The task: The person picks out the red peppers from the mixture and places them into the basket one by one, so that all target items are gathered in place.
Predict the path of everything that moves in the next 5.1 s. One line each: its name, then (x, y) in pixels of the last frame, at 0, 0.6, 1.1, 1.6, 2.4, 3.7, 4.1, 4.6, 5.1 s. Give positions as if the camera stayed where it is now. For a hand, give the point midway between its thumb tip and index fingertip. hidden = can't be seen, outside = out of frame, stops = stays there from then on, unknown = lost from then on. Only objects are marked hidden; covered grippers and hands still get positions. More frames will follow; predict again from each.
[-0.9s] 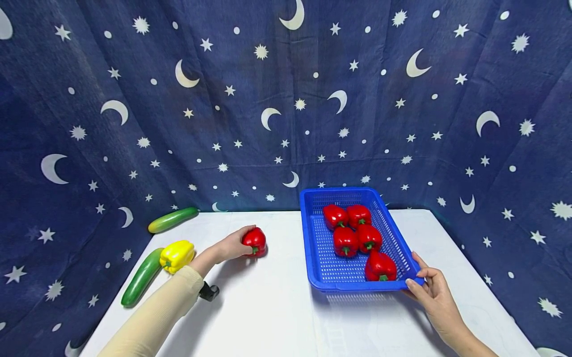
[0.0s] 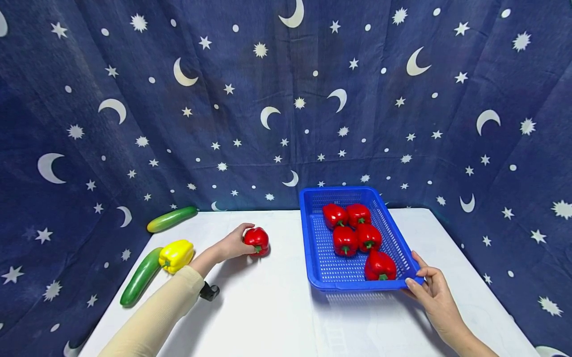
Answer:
red bell pepper: (256, 240) (257, 242) (256, 232) (261, 225) (288, 223) (332, 240) (341, 246) (346, 257) (347, 263)
left hand: (256, 238) (259, 240) (258, 229) (261, 221) (290, 220) (335, 236) (343, 245) (351, 255) (351, 263)

